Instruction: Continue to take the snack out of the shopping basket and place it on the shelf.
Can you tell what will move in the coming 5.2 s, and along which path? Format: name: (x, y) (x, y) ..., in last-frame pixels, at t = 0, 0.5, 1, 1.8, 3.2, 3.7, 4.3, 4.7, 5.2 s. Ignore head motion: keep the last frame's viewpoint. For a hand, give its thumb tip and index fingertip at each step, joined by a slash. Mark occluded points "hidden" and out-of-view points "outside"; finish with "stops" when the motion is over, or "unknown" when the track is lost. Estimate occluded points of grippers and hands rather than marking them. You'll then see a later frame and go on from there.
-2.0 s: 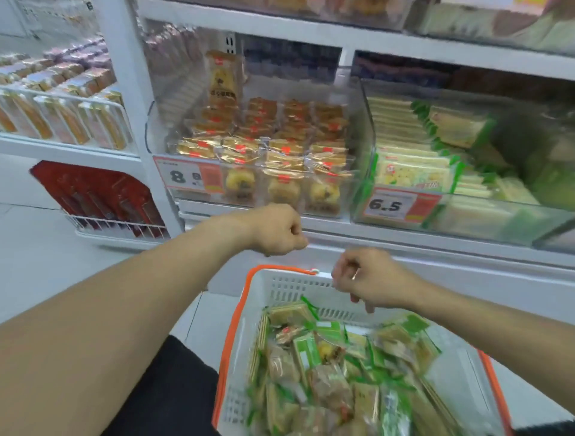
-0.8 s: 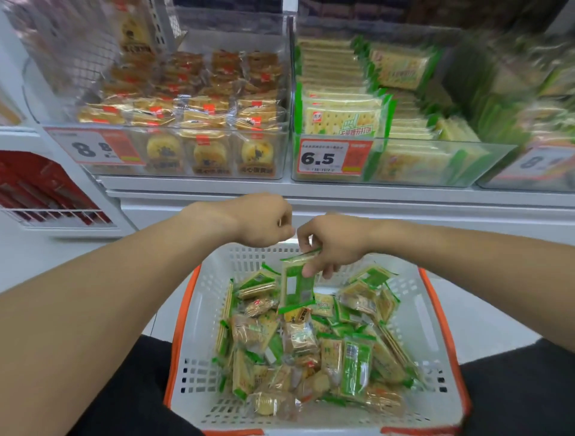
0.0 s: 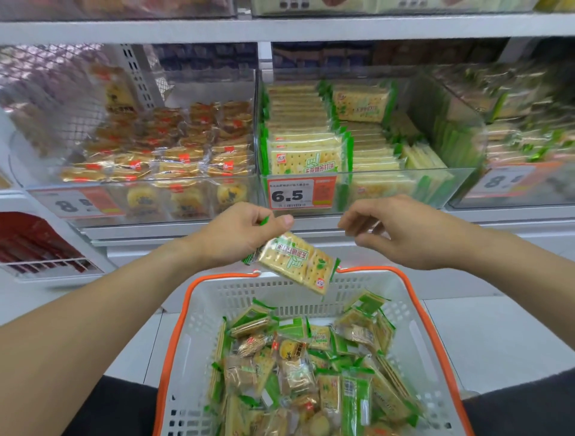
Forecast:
green-edged cracker packet: (295, 261) (324, 250) (317, 206) (363, 106) stops
wrapped egg yolk pastry: hidden hidden hidden hidden hidden (316, 305) (298, 282) (286, 257) (246, 200)
left hand: (295, 217)/(260, 242) (314, 258)/(302, 255) (324, 242)/(322, 231) (303, 234)/(307, 233) (304, 259)/(305, 269) (298, 267)/(289, 275) (295, 245)/(289, 252) (267, 222)/(266, 230) (205, 165)/(214, 168)
right hand: (354, 236)/(340, 229) (353, 249)/(346, 228) (337, 214)/(337, 202) (369, 102)/(377, 94) (357, 337)/(347, 329) (325, 286)/(316, 281) (314, 286)/(303, 267) (302, 255)/(297, 246) (262, 228)/(259, 218)

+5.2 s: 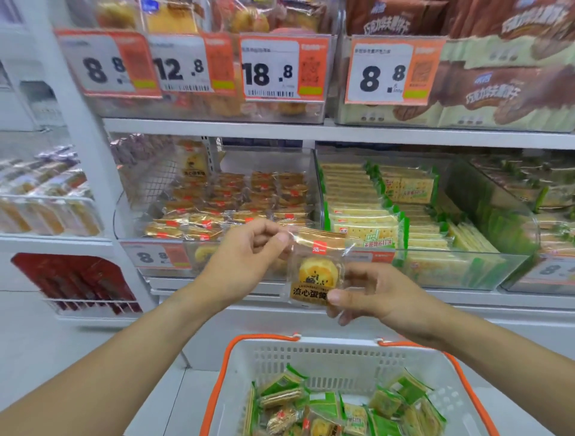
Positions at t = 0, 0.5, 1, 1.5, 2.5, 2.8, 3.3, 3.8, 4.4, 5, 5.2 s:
wrapped egg yolk pastry: (317, 270) (215, 181) (189, 164) stops
green-edged cracker packet: hidden hidden hidden hidden hidden (390, 400) (335, 363) (359, 335) (374, 303) (452, 218) (432, 194)
left hand: (284, 235)/(290, 238) (206, 251)/(199, 239) (196, 253)/(200, 230) (236, 257)/(246, 262) (348, 373)/(331, 374) (351, 378)/(334, 377) (330, 352)/(315, 342) (350, 353)/(337, 339) (363, 296)/(359, 286) (346, 261)/(348, 249) (342, 262)/(350, 254)
right hand: (331, 298)/(324, 286) (217, 190)/(229, 191) (193, 176)/(210, 179) (236, 201)/(237, 201) outside/(408, 421) (386, 404)/(392, 386) (349, 348)/(355, 354) (387, 326)/(382, 333) (394, 305)/(397, 273) (455, 210)/(455, 217) (439, 193)/(442, 184)

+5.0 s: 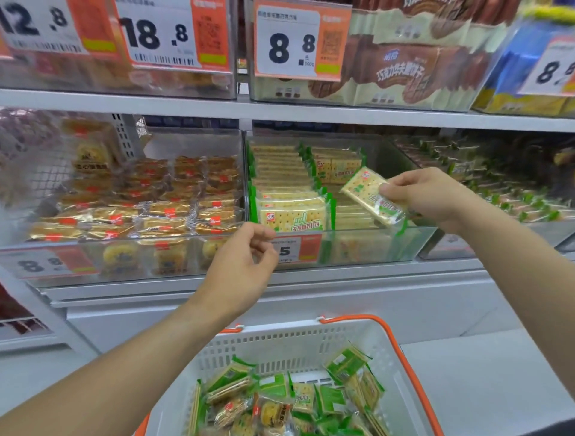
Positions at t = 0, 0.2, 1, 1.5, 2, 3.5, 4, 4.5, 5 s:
green-edged cracker packet: (375, 198) (360, 175) (338, 172) (340, 175) (340, 175) (340, 175) (340, 175) (340, 175) hidden
green-edged cracker packet: hidden hidden hidden hidden (344, 369) (328, 301) (347, 305) (383, 204) (340, 164)
left hand: (274, 248)/(276, 236) (271, 250)/(277, 241) (271, 256)/(278, 254) (302, 322)/(289, 332) (300, 323)/(286, 336) (328, 311)/(334, 307) (333, 295)/(323, 295) (302, 260)/(310, 256) (304, 260)/(310, 253)
right hand: (377, 189)/(378, 196) (365, 173)/(369, 164) (354, 169)/(360, 143) (348, 346)/(337, 338) (360, 379)/(346, 359) (345, 318)/(331, 298) (361, 302)/(343, 268) (385, 204)/(392, 185) (343, 162)/(349, 151)

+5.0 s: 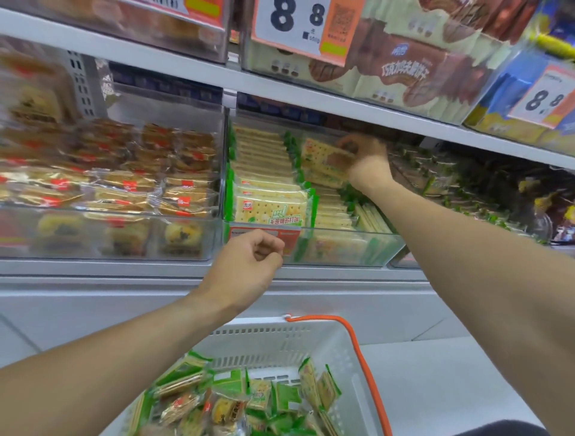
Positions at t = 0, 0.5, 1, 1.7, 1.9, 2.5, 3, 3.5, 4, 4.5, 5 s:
green-edged cracker packet: (325, 160) (327, 169) (324, 173) (330, 179) stops
green-edged cracker packet: hidden hidden hidden hidden hidden hidden (281, 374) (274, 319) (317, 291) (316, 267) (355, 185)
left hand: (277, 256)/(284, 250) (272, 256)/(280, 256) (266, 258)/(277, 261) (260, 304)/(258, 314) (252, 327)/(238, 338) (261, 346)/(244, 349) (271, 373)/(255, 351) (286, 341)/(287, 325) (291, 275)/(287, 269) (278, 255)/(287, 256) (260, 254)/(273, 240)
right hand: (329, 159)/(336, 148) (334, 171)/(339, 161) (342, 178)/(322, 159) (304, 277)/(296, 278) (285, 387)/(292, 376) outside/(308, 420) (291, 346)/(285, 328) (321, 354)/(292, 324) (352, 279)/(333, 272) (343, 266)/(335, 246) (373, 184)/(374, 173)

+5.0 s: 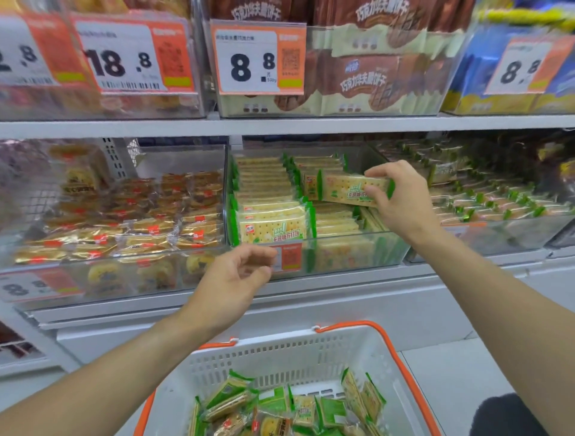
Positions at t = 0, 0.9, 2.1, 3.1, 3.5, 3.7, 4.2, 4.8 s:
green-edged cracker packet: (353, 190) (328, 192) stops
wrapped egg yolk pastry: hidden hidden outside (275, 346) (261, 326) (255, 325) (201, 329) (100, 187)
left hand: (266, 270)/(276, 256) (265, 272)/(274, 259) (253, 361)/(230, 365) (252, 313)/(246, 334) (251, 276)/(241, 297) (246, 269)/(235, 296) (205, 262)/(186, 289) (49, 261)/(62, 256)
right hand: (367, 186)/(366, 176) (343, 189)/(357, 185) outside/(283, 429) (265, 324)/(257, 347) (260, 287)/(231, 342) (257, 293)/(232, 336) (208, 332)/(205, 302) (92, 190)/(128, 180)

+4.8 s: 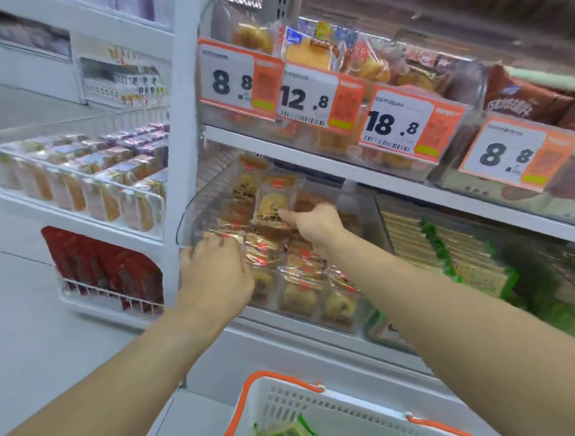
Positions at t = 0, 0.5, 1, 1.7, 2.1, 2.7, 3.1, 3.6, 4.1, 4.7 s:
wrapped egg yolk pastry: (274, 201) (243, 189) stops
green-edged cracker packet: outside outside outside outside outside (392, 414) (382, 391) (411, 359) (513, 303) (468, 278)
left hand: (238, 257)/(241, 254) (254, 274)/(243, 252) (303, 350)/(290, 364) (339, 413)/(307, 412) (316, 409)/(284, 410) (404, 432)/(379, 429) (401, 372)/(405, 416) (406, 361)/(399, 345) (405, 325)/(412, 316) (394, 331)/(412, 334)
right hand: (278, 206)/(296, 203) (245, 195)/(257, 194) (320, 252)/(320, 252) outside outside (426, 418)/(436, 423) (457, 419)/(424, 381) (452, 384)/(442, 355) (558, 318)/(561, 307) (488, 285)/(493, 270)

